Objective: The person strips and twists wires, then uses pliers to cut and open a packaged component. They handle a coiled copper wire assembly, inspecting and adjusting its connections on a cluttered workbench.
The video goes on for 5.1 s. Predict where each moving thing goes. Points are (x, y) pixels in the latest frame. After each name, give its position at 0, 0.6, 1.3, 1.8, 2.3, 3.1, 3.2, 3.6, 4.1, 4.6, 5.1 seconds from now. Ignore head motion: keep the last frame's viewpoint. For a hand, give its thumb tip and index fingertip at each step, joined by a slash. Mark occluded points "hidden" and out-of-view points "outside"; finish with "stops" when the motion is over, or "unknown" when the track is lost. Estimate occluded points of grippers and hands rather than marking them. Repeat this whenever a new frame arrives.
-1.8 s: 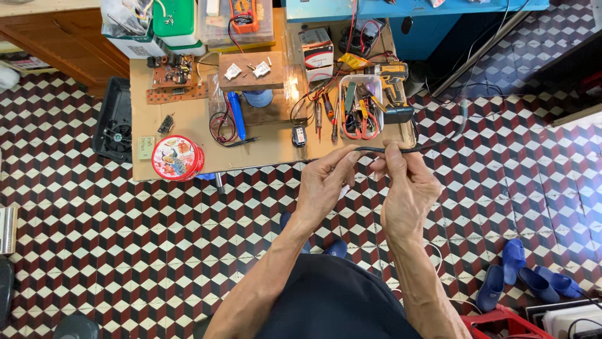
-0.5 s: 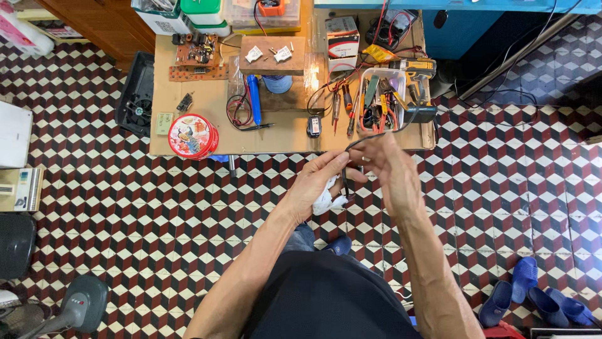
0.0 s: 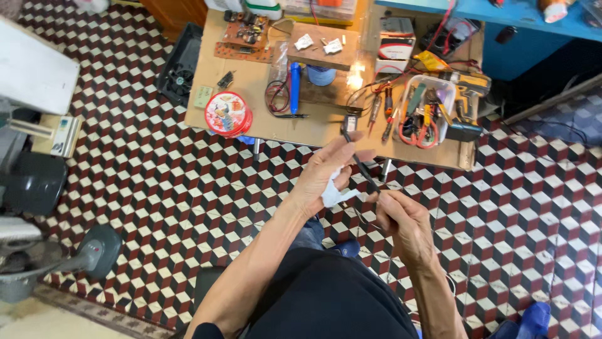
black power cord with yellowish plug: (363, 169) (324, 209) (234, 186) (189, 128) (209, 42) (291, 72) (297, 85) (319, 141) (328, 155) (367, 176) (378, 117)
crumpled white tissue: (334, 193) (318, 225) (230, 230) (184, 160) (192, 72) (255, 70) (262, 81) (332, 94) (353, 87) (358, 150) (358, 108)
left hand: (349, 149)/(363, 139) (307, 183)/(312, 177) (220, 186)/(234, 175) (177, 122)/(189, 116) (200, 31)/(218, 45) (296, 68)/(288, 83) (307, 81)/(299, 95) (334, 84)/(344, 85) (350, 81)/(355, 84) (345, 136)/(360, 147) (352, 125)/(361, 120)
right hand: (386, 197)/(370, 201) (340, 220)/(334, 229) (252, 197)/(249, 201) (212, 141)/(208, 149) (228, 64)/(227, 66) (280, 85)/(286, 86) (289, 93)/(295, 92) (313, 141)/(315, 135) (320, 154)/(317, 149) (362, 173)/(367, 172) (372, 126)/(371, 120)

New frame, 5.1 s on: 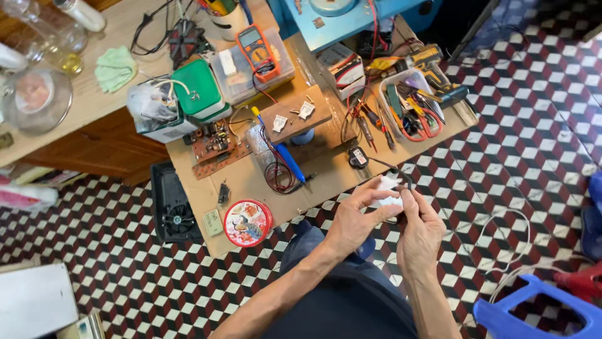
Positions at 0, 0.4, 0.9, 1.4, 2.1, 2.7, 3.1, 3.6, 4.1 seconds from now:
black power cord with yellowish plug: (407, 184) (382, 171) (341, 154) (341, 164) (364, 144) (441, 125) (423, 110) (555, 33) (489, 42)
crumpled white tissue: (388, 190) (241, 158) (234, 128) (249, 76) stops
left hand: (396, 210)/(396, 196) (247, 162)/(242, 157) (236, 129)/(230, 124) (285, 148)/(299, 155) (356, 130)/(372, 130) (450, 110)/(457, 109) outside outside/(538, 37) outside
right hand: (410, 196)/(402, 188) (382, 178)/(374, 176) (339, 163)/(340, 161) (342, 171)/(338, 173) (372, 163)/(362, 164) (439, 152)/(425, 156) (457, 174)/(454, 176) (554, 95)/(541, 90) (520, 92)/(516, 99)

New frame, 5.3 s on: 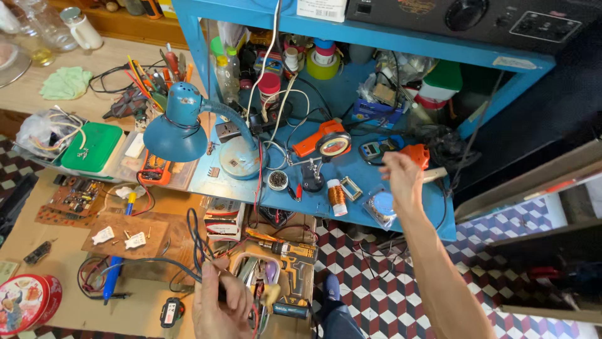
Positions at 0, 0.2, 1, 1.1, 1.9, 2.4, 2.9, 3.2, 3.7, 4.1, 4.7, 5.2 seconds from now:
black power cord with yellowish plug: (202, 259) (217, 275) (270, 254) (268, 254) (284, 257) (295, 254) (291, 250) (290, 245) (286, 255) (271, 273) (221, 326) (223, 338)
looped black cable: (400, 118) (381, 121) (404, 97) (407, 98) (438, 123) (457, 119) (454, 106) (460, 96) (368, 95) (353, 105) (342, 104) (342, 104)
left hand: (202, 274)/(227, 265) (212, 298)/(237, 285) (263, 264)/(284, 261) (260, 267)/(281, 262) (280, 268)/(298, 264) (294, 264)/(311, 260) (288, 261)/(307, 258) (287, 256)/(305, 252) (288, 268)/(305, 262) (275, 281)/(290, 273) (226, 331)/(241, 319) outside/(237, 336)
right hand: (388, 158)/(384, 157) (386, 119)/(386, 122) (400, 106)/(396, 110) (403, 107)/(398, 110) (434, 128)/(428, 135) (459, 124)/(447, 125) (458, 113)/(452, 112) (467, 107)/(461, 104) (397, 99)/(388, 98) (381, 81)/(373, 79) (299, 169)/(296, 169) (295, 182)/(295, 181)

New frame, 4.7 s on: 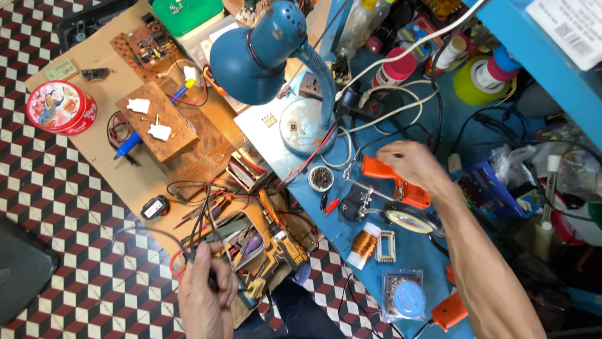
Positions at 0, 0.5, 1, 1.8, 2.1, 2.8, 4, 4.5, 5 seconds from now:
black power cord with yellowish plug: (200, 240) (196, 249) (134, 304) (88, 326) (121, 327) (228, 263) (460, 207) (464, 199) (448, 233)
clear plastic package with round blue-labelled component: (404, 296) (404, 296) (404, 296) (404, 296) (404, 296) (404, 296) hidden (417, 289) (346, 331)
left hand: (200, 249)/(220, 247) (187, 260)/(209, 256) (108, 291)/(139, 280) outside/(79, 338) outside (181, 335)/(209, 334) (471, 242)/(478, 235) (484, 245)/(488, 216) (337, 338)/(347, 301)
right hand: (384, 154)/(381, 151) (371, 160)/(372, 158) (451, 176)/(450, 176) (282, 302)/(293, 280) (268, 315)/(280, 298) (317, 318)/(337, 308) (382, 275)/(426, 266) (393, 288)/(442, 275) outside/(377, 305)

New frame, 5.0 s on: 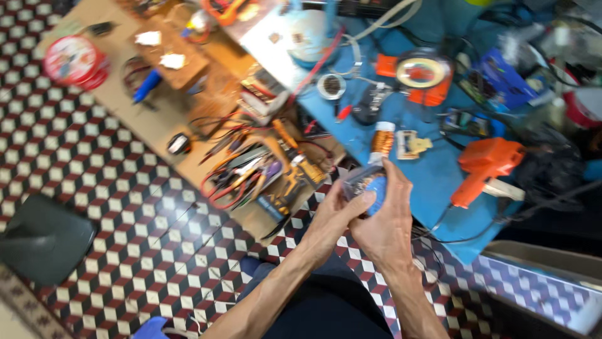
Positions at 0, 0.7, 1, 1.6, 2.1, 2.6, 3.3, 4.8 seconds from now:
clear plastic package with round blue-labelled component: (365, 188) (93, 325) (23, 317) outside outside outside outside outside
red-handled scissors: (224, 188) hidden hidden hidden hidden hidden hidden (216, 206)
left hand: (359, 191)/(361, 174) (89, 306)/(130, 263) (43, 294)/(87, 256) outside/(26, 168) (11, 63)/(56, 70) outside outside outside/(137, 9)
right hand: (349, 204)/(388, 160) (191, 273)/(190, 264) (138, 267)/(144, 253) (67, 169)/(69, 159) (64, 69)/(73, 73) (103, 10)/(115, 22) outside (211, 208)/(210, 221)

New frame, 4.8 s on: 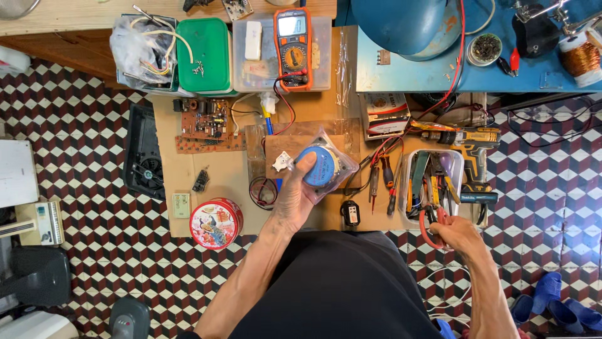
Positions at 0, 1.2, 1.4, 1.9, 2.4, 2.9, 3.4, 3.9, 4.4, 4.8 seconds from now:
clear plastic package with round blue-labelled component: (319, 167) (324, 159) (328, 161) (336, 164) (341, 156) (350, 168) (354, 168) (364, 175) (383, 184) (412, 198)
red-handled scissors: (434, 224) (395, 230) (394, 229) (401, 228) (400, 228) (401, 228) (403, 230) (405, 232) (414, 229) (433, 236)
left hand: (311, 158)/(321, 147) (318, 153)/(320, 135) (323, 160)/(320, 135) (338, 163)/(331, 132) (339, 152)/(340, 136) (352, 166)/(347, 143) (355, 165)/(354, 146) (365, 174)/(362, 150) (388, 184)/(384, 162) (419, 197)/(413, 177)
right hand: (432, 228)/(438, 238) (375, 238)/(398, 220) (372, 234)/(396, 227) (378, 232)/(403, 229) (382, 231)/(399, 233) (381, 228)/(397, 225) (384, 226)/(397, 237) (384, 226)/(400, 240) (395, 224)/(402, 234) (417, 230)/(416, 225)

